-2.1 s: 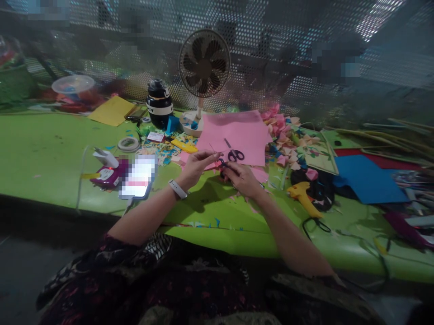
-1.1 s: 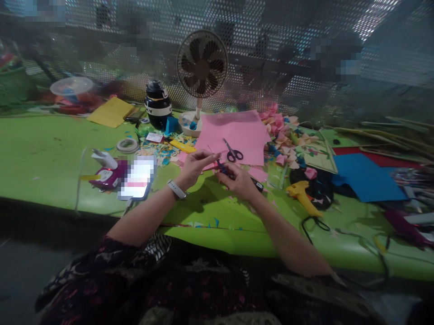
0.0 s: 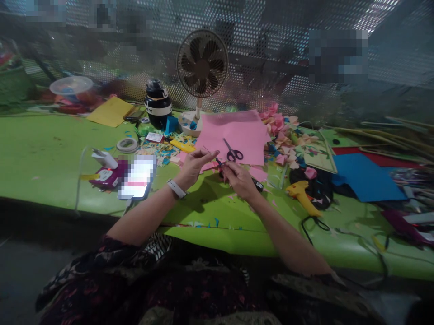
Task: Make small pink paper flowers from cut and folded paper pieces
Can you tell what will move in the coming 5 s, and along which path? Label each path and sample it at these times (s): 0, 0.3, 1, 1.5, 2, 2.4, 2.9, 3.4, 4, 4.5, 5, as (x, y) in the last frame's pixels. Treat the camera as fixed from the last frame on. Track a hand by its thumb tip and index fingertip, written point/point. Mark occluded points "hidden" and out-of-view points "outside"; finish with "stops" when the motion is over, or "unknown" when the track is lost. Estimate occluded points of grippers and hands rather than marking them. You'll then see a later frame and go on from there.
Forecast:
small pink paper flower on a thin stem: (216, 157) (216, 157) (217, 157) (218, 159) (203, 142) (218, 161) (221, 163) (224, 167) (229, 163) stops
thin blue-handled craft tool: (222, 165) (223, 165) (223, 165) (225, 165) (230, 160) (233, 159) (232, 166) (233, 165) (246, 160) stops
left hand: (219, 153)/(211, 159) (218, 153)/(213, 158) (219, 154)/(215, 155) (219, 156)/(214, 158) (205, 140)/(201, 145) (218, 156)/(215, 160) (222, 160)/(219, 165) (221, 162)/(218, 167) (226, 166)/(226, 165) stops
right hand: (221, 166)/(220, 173) (218, 168)/(219, 170) (221, 166)/(220, 173) (220, 168)/(219, 172) (230, 162)/(228, 170) (226, 164)/(228, 167) (220, 174)/(225, 174) (228, 166)/(224, 173) (233, 158)/(235, 162) stops

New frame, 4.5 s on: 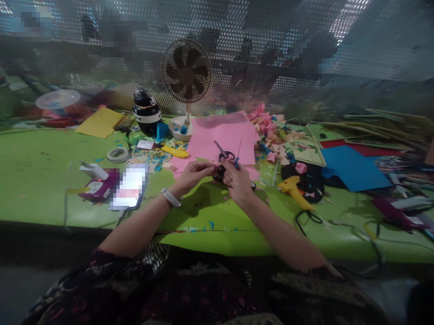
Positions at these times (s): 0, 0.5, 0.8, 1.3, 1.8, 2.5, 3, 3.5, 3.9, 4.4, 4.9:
small pink paper flower on a thin stem: (218, 166) (219, 165) (217, 164) (214, 164) (213, 165) (213, 165) (209, 162) (209, 162) (207, 165) (209, 164) (212, 163)
thin blue-handled craft tool: (237, 162) (237, 162) (234, 164) hidden hidden hidden (220, 169) (219, 171) (218, 171) (217, 165) (218, 166)
left hand: (218, 169)/(217, 168) (217, 169)/(218, 166) (216, 167)/(215, 165) (212, 163)/(213, 161) (213, 166)/(213, 164) (215, 165)/(212, 168) (208, 158)/(205, 161) (209, 157)/(203, 164) (209, 159)/(202, 166) (210, 160)/(206, 165) (212, 162)/(210, 162)
right hand: (222, 160)/(227, 164) (222, 160)/(226, 165) (222, 159)/(224, 165) (217, 162)/(221, 177) (216, 166)/(214, 178) (214, 166)/(211, 179) (212, 170)/(210, 168) (212, 170)/(207, 166) (209, 172)/(206, 165) (210, 171)/(207, 166) (214, 167)/(209, 172)

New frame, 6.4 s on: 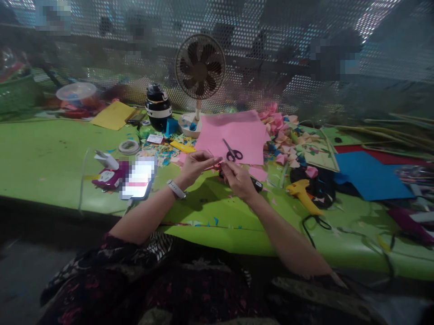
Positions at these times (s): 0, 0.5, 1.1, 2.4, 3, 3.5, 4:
small pink paper flower on a thin stem: (220, 162) (205, 146) (218, 162) (219, 164) (218, 164) (217, 161) (206, 144)
thin blue-handled craft tool: (226, 163) (222, 166) (251, 161) hidden hidden hidden hidden
left hand: (221, 159)/(215, 162) (207, 143)/(201, 151) (216, 157)/(215, 156) (213, 157)/(214, 158) (210, 167)/(213, 164) (210, 160)/(211, 161) (203, 148)/(200, 147)
right hand: (221, 165)/(221, 173) (220, 166)/(221, 177) (248, 164)/(247, 163) (221, 171)/(218, 172) (216, 183)/(213, 186) (226, 167)/(222, 167) (259, 153)/(257, 154)

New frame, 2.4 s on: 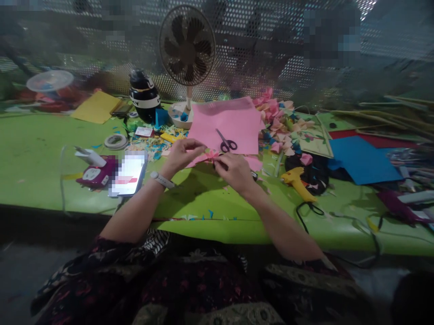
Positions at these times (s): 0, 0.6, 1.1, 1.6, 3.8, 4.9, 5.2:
yellow hot glue gun: (296, 181) (296, 181) (296, 181) (296, 181) (305, 169) (227, 154) (227, 154)
small pink paper flower on a thin stem: (212, 155) (211, 156) (210, 153) (198, 135) (206, 147) stops
left hand: (205, 148)/(206, 150) (204, 159)/(206, 156) (203, 152)/(205, 153) (195, 140)/(192, 139) (208, 151)/(201, 150) (212, 152)/(202, 152) (212, 152)/(203, 152)
right hand: (214, 163)/(211, 164) (210, 176)/(207, 178) (219, 158)/(215, 159) (253, 142)/(252, 144) (291, 165)/(297, 162) (221, 163)/(222, 161) (221, 163)/(221, 161)

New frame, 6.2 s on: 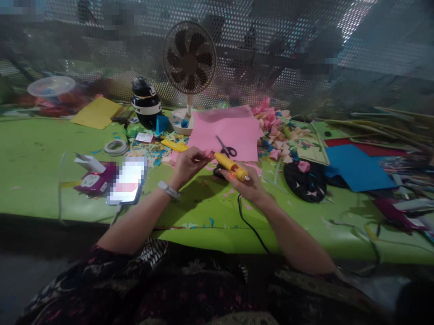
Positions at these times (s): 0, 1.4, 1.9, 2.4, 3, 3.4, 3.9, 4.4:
yellow hot glue gun: (231, 165) (233, 164) (278, 176) (291, 186) (294, 189) stops
small pink paper flower on a thin stem: (209, 155) (209, 155) (208, 155) (211, 155) (209, 150) (206, 146) (216, 157) (221, 159)
left hand: (213, 159)/(204, 161) (211, 159)/(204, 159) (207, 158)/(202, 157) (205, 156)/(201, 157) (203, 153)/(199, 155) (206, 148)/(200, 152) (216, 158)/(210, 160) (218, 169)/(214, 162)
right hand: (222, 172)/(225, 174) (224, 170)/(227, 172) (272, 182)/(280, 180) (290, 191)/(298, 186) (212, 181)/(206, 181) (210, 181)/(208, 182) (222, 168)/(219, 169) (221, 168)/(220, 169)

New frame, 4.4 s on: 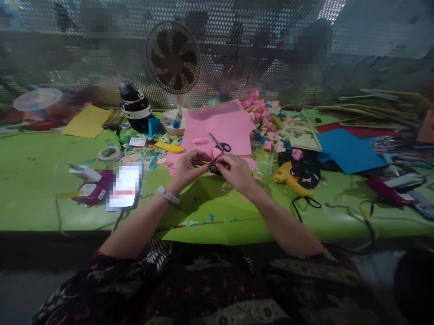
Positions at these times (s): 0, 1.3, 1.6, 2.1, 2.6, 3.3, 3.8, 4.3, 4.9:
left hand: (213, 166)/(208, 159) (211, 161)/(206, 158) (212, 163)/(209, 161) (213, 164)/(210, 163) (214, 165)/(212, 164) (213, 165)/(212, 164) (212, 164)/(211, 164) (214, 167)/(214, 165) (213, 168)/(214, 166)
right hand: (216, 165)/(215, 166) (214, 162)/(215, 163) (217, 160)/(218, 162) (217, 160)/(217, 162) (217, 160)/(217, 162) (217, 161)/(217, 163) (217, 161)/(218, 162) (222, 161)/(223, 148) (220, 161)/(219, 148)

